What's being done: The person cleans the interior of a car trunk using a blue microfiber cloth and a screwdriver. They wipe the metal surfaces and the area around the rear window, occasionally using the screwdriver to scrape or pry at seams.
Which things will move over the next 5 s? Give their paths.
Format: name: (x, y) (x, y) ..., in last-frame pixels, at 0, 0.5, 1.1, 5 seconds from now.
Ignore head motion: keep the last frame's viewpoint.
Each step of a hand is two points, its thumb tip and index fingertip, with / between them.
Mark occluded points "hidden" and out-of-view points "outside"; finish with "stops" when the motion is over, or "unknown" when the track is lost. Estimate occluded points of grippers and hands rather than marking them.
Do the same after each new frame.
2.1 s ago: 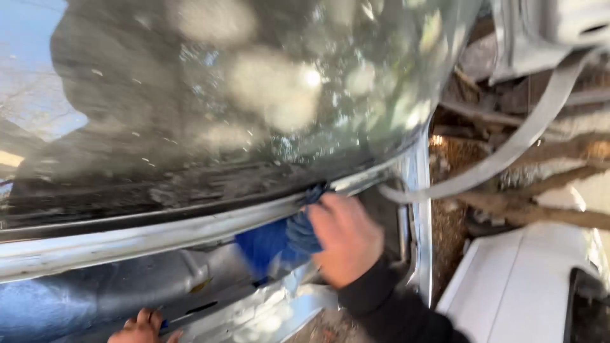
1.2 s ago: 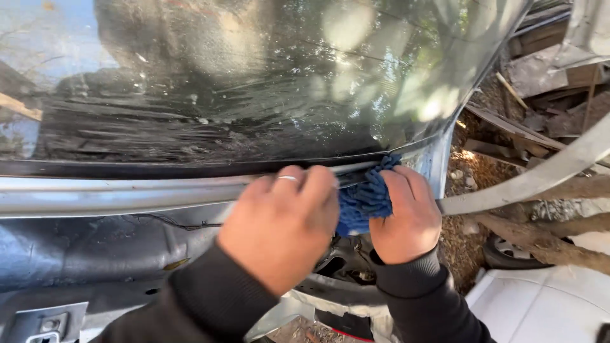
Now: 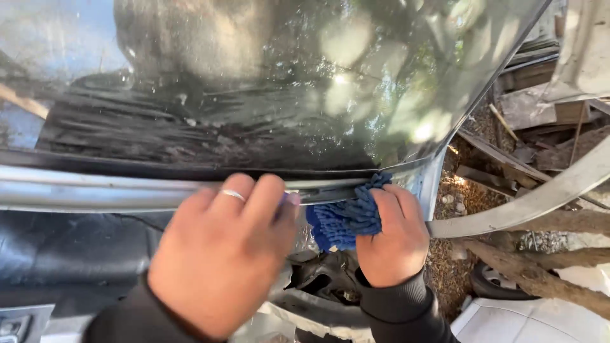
blue microfiber cloth: (349, 215) (371, 207) (366, 207) outside
blue-handled screwdriver: (297, 198) hidden hidden outside
left hand: (302, 223)/(295, 212) (326, 233)/(320, 221) (313, 236)/(307, 227) outside
right hand: (371, 216)/(374, 187) (370, 214)/(372, 187) (379, 214)/(378, 186) outside

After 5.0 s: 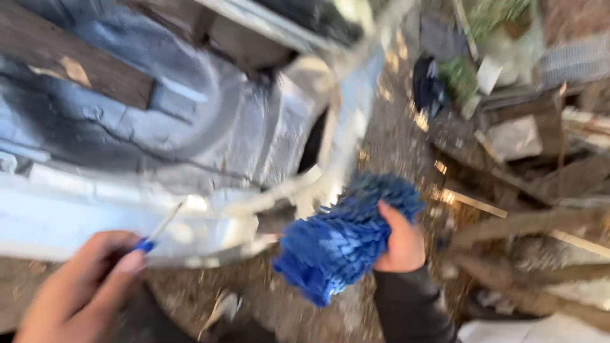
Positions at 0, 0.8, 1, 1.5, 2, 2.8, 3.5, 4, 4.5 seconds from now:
blue microfiber cloth: (343, 236) (442, 306) (469, 282) (499, 268) (490, 202) (369, 106) (319, 123) (334, 103) (328, 102)
blue-handled screwdriver: (149, 243) hidden hidden hidden (458, 161) (430, 109) (412, 122) (424, 122) (424, 127)
left hand: (138, 258)/(142, 245) (463, 338)/(453, 298) (486, 304)/(478, 280) (519, 287)/(498, 255) (516, 223)/(487, 183) (369, 110)/(361, 91) (350, 112)/(346, 105) (360, 90)/(357, 83) (358, 88)/(352, 84)
right hand: (382, 203)/(373, 184) outside/(490, 297) (465, 266)/(448, 256) (472, 258)/(451, 245) (465, 168)/(442, 165) (430, 105)/(420, 105) (413, 123)/(402, 122) (424, 124)/(413, 123) (425, 131)/(414, 130)

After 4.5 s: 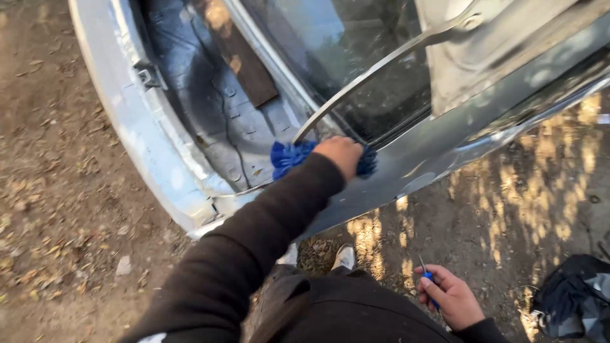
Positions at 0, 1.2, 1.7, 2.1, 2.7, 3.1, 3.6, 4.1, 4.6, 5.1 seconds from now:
blue microfiber cloth: (310, 158) (213, 212) (219, 208) (300, 168) (213, 207) (176, 204) (230, 198) (194, 205) (193, 210) (187, 210)
blue-handled screwdriver: (428, 280) (413, 276) (383, 262) (394, 265) (429, 271) (454, 265) (403, 227) (265, 161) (248, 181) (239, 170)
left hand: (346, 168)/(346, 162) (208, 215)/(223, 205) (272, 203)/(268, 202) (346, 172)/(344, 171) (213, 212)/(225, 198) (178, 206)/(183, 194) (225, 205)/(228, 197) (204, 215)/(222, 207) (197, 213)/(216, 206) (212, 209)/(225, 202)
right hand: (423, 284)/(415, 274) (409, 285)/(403, 275) (382, 274)/(376, 265) (393, 273)/(386, 262) (425, 277)/(423, 266) (453, 269)/(447, 257) (404, 239)/(396, 227) (263, 168)/(262, 154) (244, 184)/(240, 172) (235, 175)/(231, 162)

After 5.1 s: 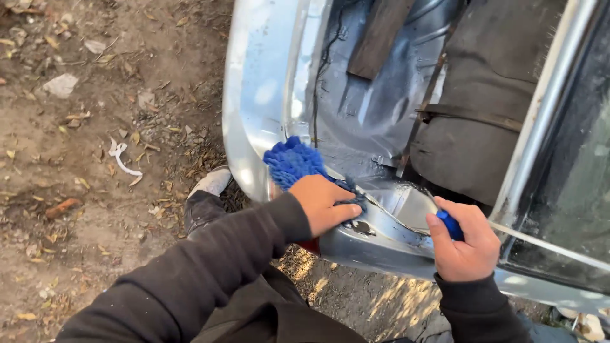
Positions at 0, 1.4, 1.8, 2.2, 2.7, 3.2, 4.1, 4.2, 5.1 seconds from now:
blue microfiber cloth: (303, 170) (290, 168) (277, 163) (269, 153) (276, 148) (274, 146) (284, 162) (281, 167) (299, 166)
blue-handled screwdriver: (446, 220) (424, 215) (424, 219) (422, 219) (425, 215) (425, 211) (430, 216) (430, 220) (426, 213)
left hand: (350, 206)/(348, 198) (329, 194)/(326, 189) (318, 188)/(314, 185) (311, 180)/(304, 179) (314, 179)/(308, 175) (310, 181)/(302, 178) (328, 186)/(318, 182) (324, 182)/(309, 174) (349, 193)/(328, 185)
right hand: (431, 216)/(441, 202) (413, 211)/(420, 199) stops

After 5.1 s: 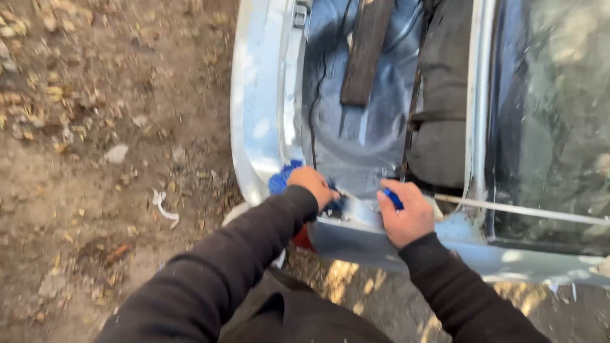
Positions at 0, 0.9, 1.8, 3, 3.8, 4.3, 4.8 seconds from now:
blue microfiber cloth: (291, 181) (295, 189) (303, 192) (289, 184) (289, 187) (286, 186) (295, 191)
left hand: (336, 197)/(319, 194) (342, 207)/(327, 200) (355, 206)/(344, 201) (327, 194)/(320, 192) (335, 200)/(322, 201) (335, 200)/(322, 201) (341, 204)/(330, 203)

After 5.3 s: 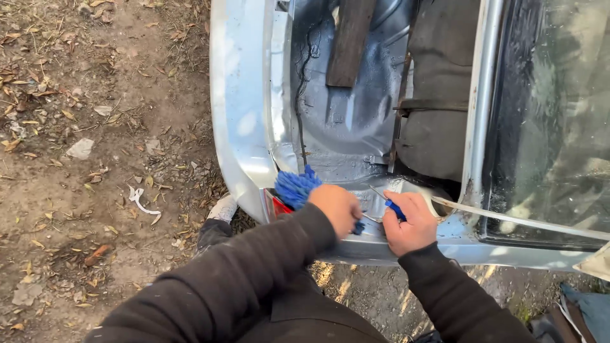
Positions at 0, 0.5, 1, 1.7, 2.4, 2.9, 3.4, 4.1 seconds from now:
blue microfiber cloth: (305, 191) (288, 182) (303, 187) (323, 197) (332, 201) (346, 211) (389, 209) (331, 194)
blue-handled screwdriver: (394, 209) (402, 209) (398, 208) (397, 209) (475, 321) (388, 334) (381, 339) (362, 317)
left hand: (349, 218)/(353, 212) (328, 214)/(321, 203) (348, 219)/(343, 212) (371, 238)/(369, 233) (378, 236)/(373, 233) (388, 228)/(382, 225) (435, 229)/(426, 227) (344, 218)/(336, 215)
right hand: (390, 208)/(387, 192) (396, 211)/(393, 196) (395, 211)/(393, 196) (394, 207)/(392, 191) (469, 314)/(481, 306) (380, 341)/(390, 327) (378, 338)/(384, 326) (356, 319)/(361, 307)

